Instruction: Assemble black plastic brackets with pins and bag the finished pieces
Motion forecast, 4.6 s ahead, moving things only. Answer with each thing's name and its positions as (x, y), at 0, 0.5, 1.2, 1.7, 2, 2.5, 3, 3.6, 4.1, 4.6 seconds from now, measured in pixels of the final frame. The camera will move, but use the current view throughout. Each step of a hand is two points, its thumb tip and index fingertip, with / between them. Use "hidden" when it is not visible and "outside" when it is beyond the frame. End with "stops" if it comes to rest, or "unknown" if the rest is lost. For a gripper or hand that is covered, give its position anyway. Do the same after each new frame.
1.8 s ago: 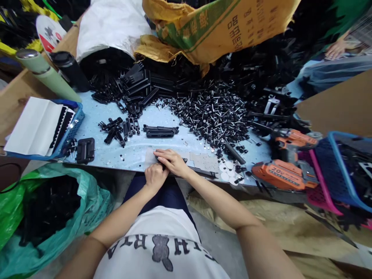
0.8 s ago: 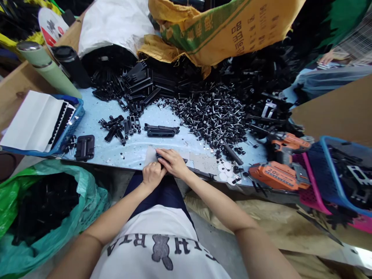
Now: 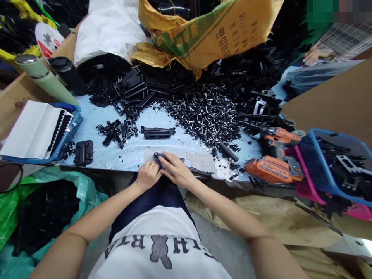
black plastic bracket assembly: (160, 159) (174, 168) (179, 196) (156, 120) (160, 121) stops
black plastic bracket body: hidden hidden hidden hidden (154, 136) (162, 146) (170, 144) (177, 161) (173, 156) (175, 159)
short black plastic link: hidden hidden hidden hidden hidden (143, 136) (163, 144) hidden hidden hidden
left hand: (162, 168)/(159, 167) (176, 161)/(170, 165) (175, 161)/(178, 157) (160, 132)/(159, 123) (111, 124)/(111, 121) (145, 138)/(145, 132) (164, 149)/(166, 139) (166, 158)/(177, 150) (164, 159)/(171, 154) (175, 156)/(174, 147)
right hand: (165, 170)/(161, 157) (190, 179)/(197, 175) (168, 166)/(162, 157) (143, 99)/(143, 101) (159, 140)/(156, 139) (161, 150)/(162, 141) (170, 152)/(167, 137) (232, 114)/(232, 107) (257, 115)/(253, 114) (246, 107)/(248, 103)

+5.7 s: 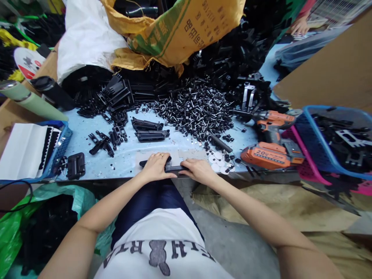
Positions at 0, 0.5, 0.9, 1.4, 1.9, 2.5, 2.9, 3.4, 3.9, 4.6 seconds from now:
black plastic bracket body: (152, 162) (154, 162) (160, 158) (160, 158) (152, 163) (152, 165) (153, 168) (153, 166) (165, 165) (179, 226)
long black forked plastic arm: (176, 168) (176, 168) (181, 167) (183, 165) (183, 165) (179, 166) (192, 165) (191, 165) hidden hidden
small metal pin: hidden hidden hidden hidden (177, 151) (171, 160) hidden hidden hidden hidden
left hand: (177, 176)/(170, 158) (172, 174)/(167, 162) (179, 150)/(178, 141) (173, 138)/(176, 135) (142, 159)/(145, 157) (143, 163)/(149, 158) (144, 163)/(150, 158) (144, 163)/(150, 158) (164, 171)/(166, 160) (169, 216)/(179, 204)
right hand: (180, 172)/(182, 167) (181, 171)/(185, 168) (183, 169)/(185, 164) (186, 134)/(185, 133) (183, 152)/(179, 151) (173, 160)/(173, 163) (166, 171)/(164, 160) (167, 172)/(166, 160) (177, 172)/(172, 161) (187, 199)/(166, 189)

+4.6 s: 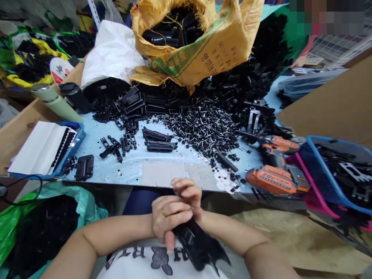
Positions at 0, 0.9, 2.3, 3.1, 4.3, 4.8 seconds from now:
black plastic bracket body: (195, 240) (165, 146) (162, 148) stops
long black forked plastic arm: hidden hidden hidden hidden (262, 106) (194, 162)
long black forked plastic arm: hidden hidden hidden hidden (262, 107) (217, 120)
left hand: (180, 229)/(188, 219) (167, 149)/(164, 137) (163, 166)/(165, 158) (160, 167)/(161, 160) (167, 171)/(173, 166) (169, 176)/(172, 169)
right hand: (201, 214)/(179, 201) (174, 103)/(170, 101) (174, 159)/(168, 154) (181, 158)/(177, 147) (254, 114)/(263, 108) (199, 164)/(200, 160)

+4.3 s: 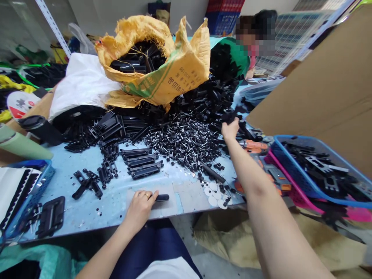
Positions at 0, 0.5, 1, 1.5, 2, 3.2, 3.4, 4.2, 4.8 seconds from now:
black plastic bracket body: (159, 198) (155, 199) (145, 204) (147, 202) (162, 198) (157, 198) (157, 199) stops
long black forked plastic arm: (229, 118) (176, 186) (171, 212) (173, 208) (180, 206) (180, 206) (180, 206) (177, 206) (179, 203)
long black forked plastic arm: (229, 118) (193, 134) stops
small metal pin: hidden hidden hidden hidden hidden (173, 187) (170, 197) hidden hidden
left hand: (152, 200)/(158, 192) (156, 206)/(157, 195) (170, 220)/(162, 199) (172, 211)/(166, 195) (166, 171)/(167, 170) (141, 197)/(141, 198) (144, 196)/(143, 196) (172, 209)/(168, 195) (173, 210)/(169, 195)
right hand: (225, 125)/(230, 119) (183, 187)/(184, 181) (174, 215)/(179, 207) (178, 210)/(181, 203) (193, 171)/(190, 170) (175, 183)/(174, 183) (172, 195)/(172, 197) (174, 198)/(169, 197) (175, 210)/(170, 195)

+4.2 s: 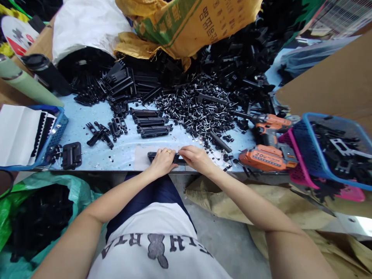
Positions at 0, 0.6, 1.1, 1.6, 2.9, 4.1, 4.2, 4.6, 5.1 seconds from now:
black plastic bracket body: (163, 157) (163, 157) (163, 157) (158, 156) (176, 171) (149, 135) stops
black plastic bracket body: hidden hidden hidden hidden hidden (156, 113) (163, 136) (181, 158) (172, 153)
short black plastic link: hidden hidden hidden hidden hidden (109, 107) (110, 113) (144, 144) (161, 152)
left hand: (177, 166)/(176, 154) (178, 166)/(176, 154) (167, 166)/(161, 163) (158, 163)/(155, 166) (171, 163)/(173, 155) (109, 106)/(104, 105) (110, 110)/(105, 111) (144, 149)/(143, 149) (161, 158)/(164, 147)
right hand: (182, 155)/(177, 154) (181, 166)/(178, 154) (177, 163)/(173, 151) (153, 160)/(147, 151) (170, 144)/(167, 134) (151, 121)/(150, 109) (157, 139)/(156, 124) (183, 165)/(181, 157) (170, 157)/(166, 143)

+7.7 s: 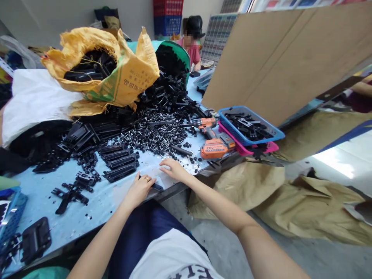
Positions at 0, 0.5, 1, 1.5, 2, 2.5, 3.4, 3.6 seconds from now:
black plastic bracket body: (156, 186) (143, 182) (142, 183) (131, 190) (129, 194) (147, 183) stops
long black forked plastic arm: (160, 124) (160, 124) (155, 125) (149, 190) (145, 187) (158, 184) stops
small metal pin: hidden hidden hidden hidden hidden hidden (156, 158) (153, 174)
left hand: (150, 187)/(157, 182) (139, 187)/(140, 179) (138, 187)/(138, 179) (143, 186)/(142, 180) (147, 194)/(140, 185) (145, 153)/(146, 152) (126, 186)/(128, 187) (128, 188)/(130, 188)
right hand: (160, 170)/(159, 168) (157, 156)/(156, 153) (159, 125)/(157, 122) (155, 191)/(158, 187) (148, 189)/(150, 185) (163, 183)/(163, 179) (157, 160)/(155, 158) (155, 174)/(154, 174)

